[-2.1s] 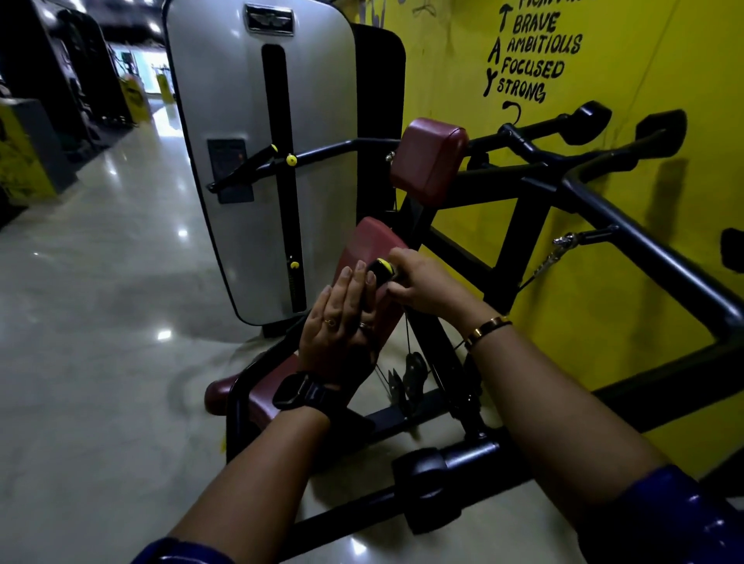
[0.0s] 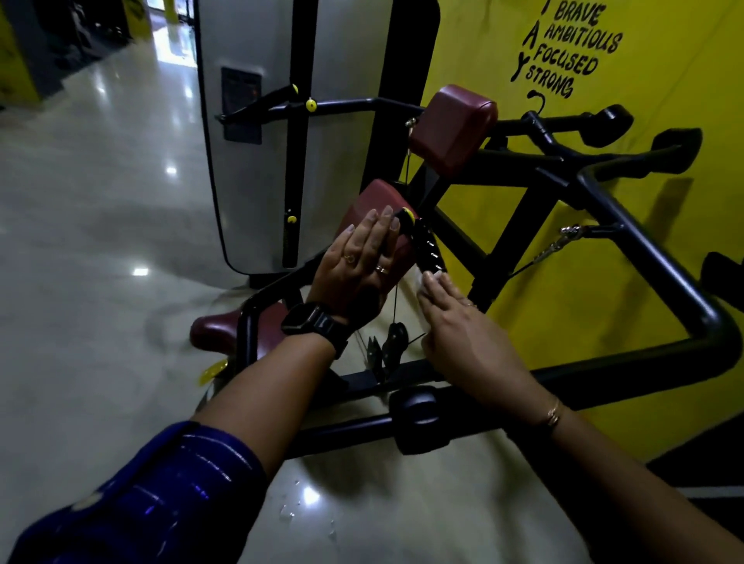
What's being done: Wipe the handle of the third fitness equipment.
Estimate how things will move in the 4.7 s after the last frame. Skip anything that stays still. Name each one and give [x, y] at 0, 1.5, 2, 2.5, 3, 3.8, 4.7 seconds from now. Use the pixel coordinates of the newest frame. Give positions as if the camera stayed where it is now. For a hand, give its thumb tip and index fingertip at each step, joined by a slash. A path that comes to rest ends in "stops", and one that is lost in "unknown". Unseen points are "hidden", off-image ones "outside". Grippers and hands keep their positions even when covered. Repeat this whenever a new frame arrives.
white wet wipe: [421, 283] [440, 298] [449, 317] [449, 305] [453, 325] [430, 328] [412, 267]
right hand: [427, 322]/[418, 269] [426, 317]/[450, 279] [435, 321]/[455, 339] [434, 310]/[440, 323] [437, 335]/[452, 341] [447, 377]/[430, 370] [452, 285]/[404, 277]

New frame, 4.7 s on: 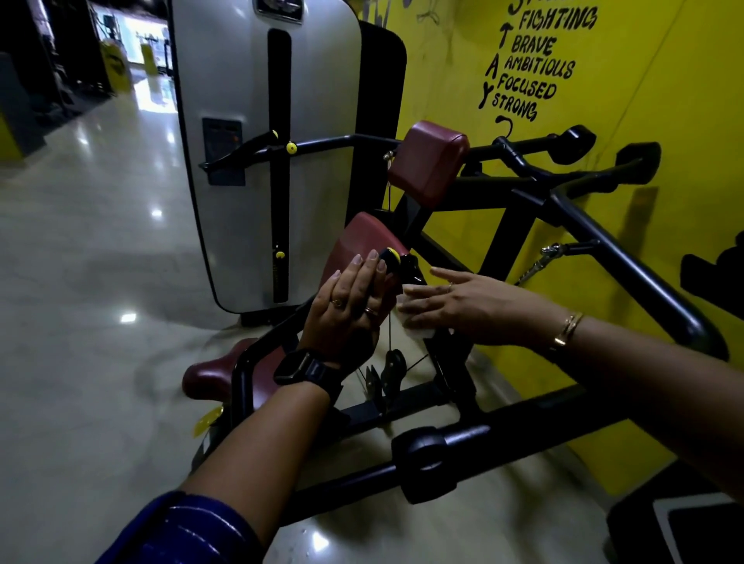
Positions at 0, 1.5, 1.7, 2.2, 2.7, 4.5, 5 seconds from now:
white wet wipe: [402, 305] [433, 355] [420, 342] [411, 315] [403, 292] [415, 260] [417, 271]
left hand: [385, 297]/[379, 259] [376, 301]/[379, 259] [378, 300]/[379, 260] [380, 296]/[381, 259] [380, 300]/[385, 263] [384, 297]/[396, 265] [377, 298]/[381, 261]
right hand: [443, 319]/[395, 316] [446, 353]/[417, 365] [429, 349]/[408, 351] [418, 318]/[400, 315] [417, 307]/[395, 291] [417, 279]/[406, 267] [418, 302]/[411, 265]

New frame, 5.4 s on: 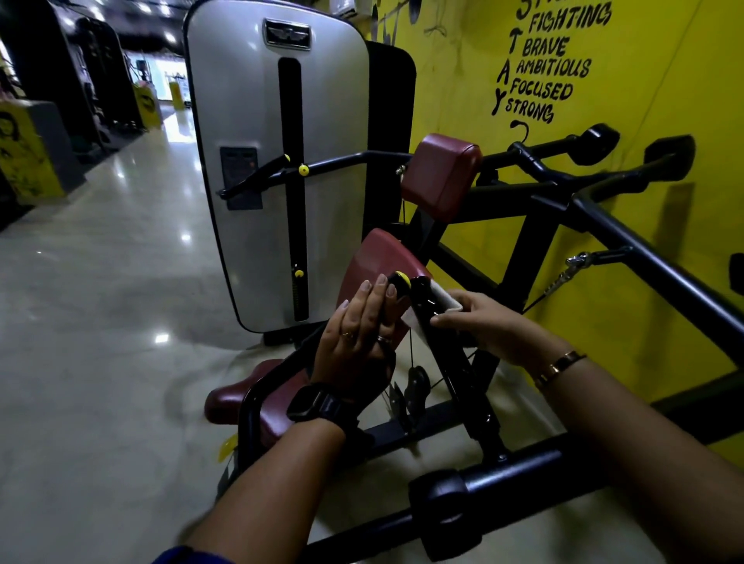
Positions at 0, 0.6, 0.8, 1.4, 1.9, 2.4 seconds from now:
white wet wipe: [441, 301] [448, 313] [447, 309] hidden hidden [474, 365]
right hand: [430, 323]/[421, 305] [431, 332]/[431, 348] [432, 330]/[426, 317] [434, 335]/[434, 347] [448, 357]/[450, 365] [447, 388]/[456, 369]

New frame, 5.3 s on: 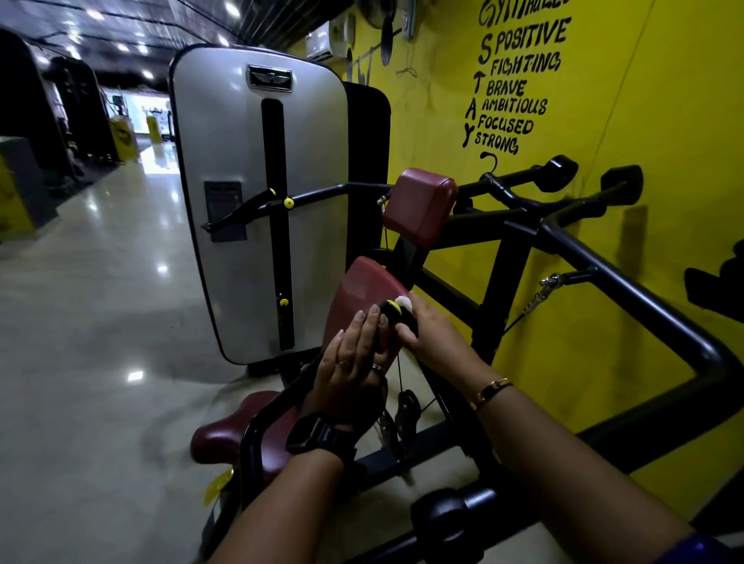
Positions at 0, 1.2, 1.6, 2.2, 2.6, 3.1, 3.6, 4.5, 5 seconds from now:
white wet wipe: [405, 303] [374, 302] [372, 308] [387, 299] [370, 294] [381, 294] [376, 298] [357, 326] [428, 314]
right hand: [397, 322]/[400, 293] [390, 323]/[381, 282] [396, 328]/[382, 284] [400, 308]/[386, 295] [384, 289]/[388, 317] [385, 296]/[383, 308] [381, 273]/[383, 307] [350, 305]/[374, 328] [446, 288]/[430, 301]

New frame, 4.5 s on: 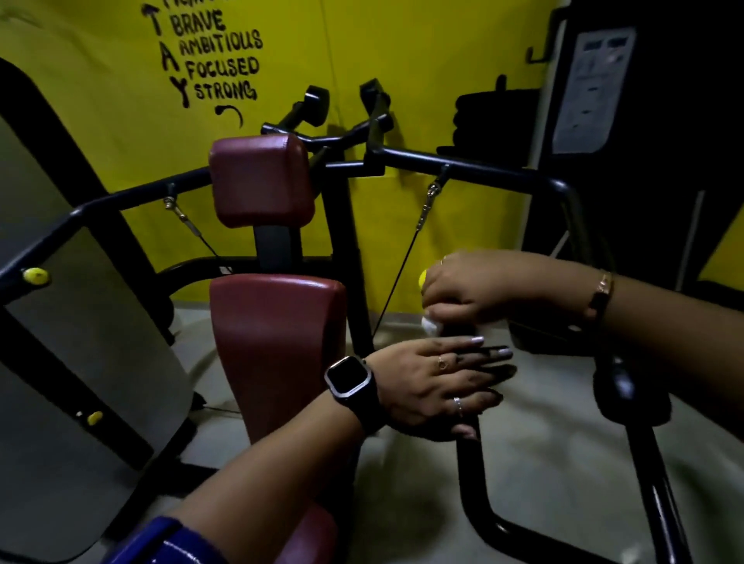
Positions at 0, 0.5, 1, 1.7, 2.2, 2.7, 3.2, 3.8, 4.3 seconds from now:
white wet wipe: [431, 324] [493, 259] [459, 232] [421, 301] [419, 298] [419, 297] [417, 297] [424, 279] [415, 287]
left hand: [486, 411]/[497, 371] [463, 389]/[506, 361] [472, 368]/[498, 334] [469, 356]/[493, 326] [468, 357]/[493, 327] stops
right hand: [421, 309]/[433, 314] [497, 224]/[479, 247] [461, 220]/[448, 218] [408, 275]/[409, 294] [419, 279]/[411, 286] [416, 270]/[413, 284] [425, 280]/[415, 285] [419, 239]/[422, 273] [414, 245]/[418, 279]

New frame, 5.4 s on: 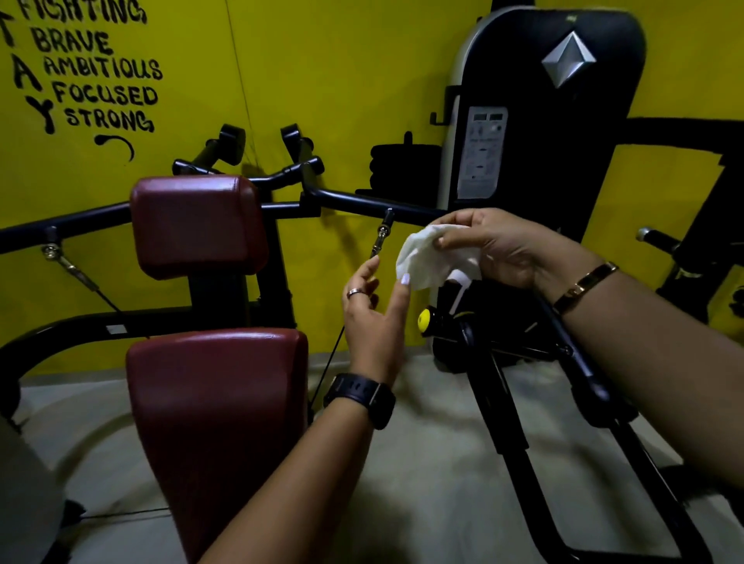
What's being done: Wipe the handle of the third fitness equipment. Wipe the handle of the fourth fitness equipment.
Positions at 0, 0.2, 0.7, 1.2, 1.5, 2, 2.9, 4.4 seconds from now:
white wet wipe: [434, 257] [417, 287] [379, 317] [379, 315] [384, 359] outside hidden outside
left hand: [409, 274]/[386, 256] [405, 262]/[413, 265] [340, 291]/[360, 302] [334, 309]/[347, 291] [331, 360]/[341, 329] outside/[194, 559] unknown
right hand: [434, 245]/[426, 234] [408, 275]/[405, 257] [397, 297]/[397, 297] [388, 290]/[396, 284] [388, 345]/[389, 325] [272, 560]/[266, 526] unknown

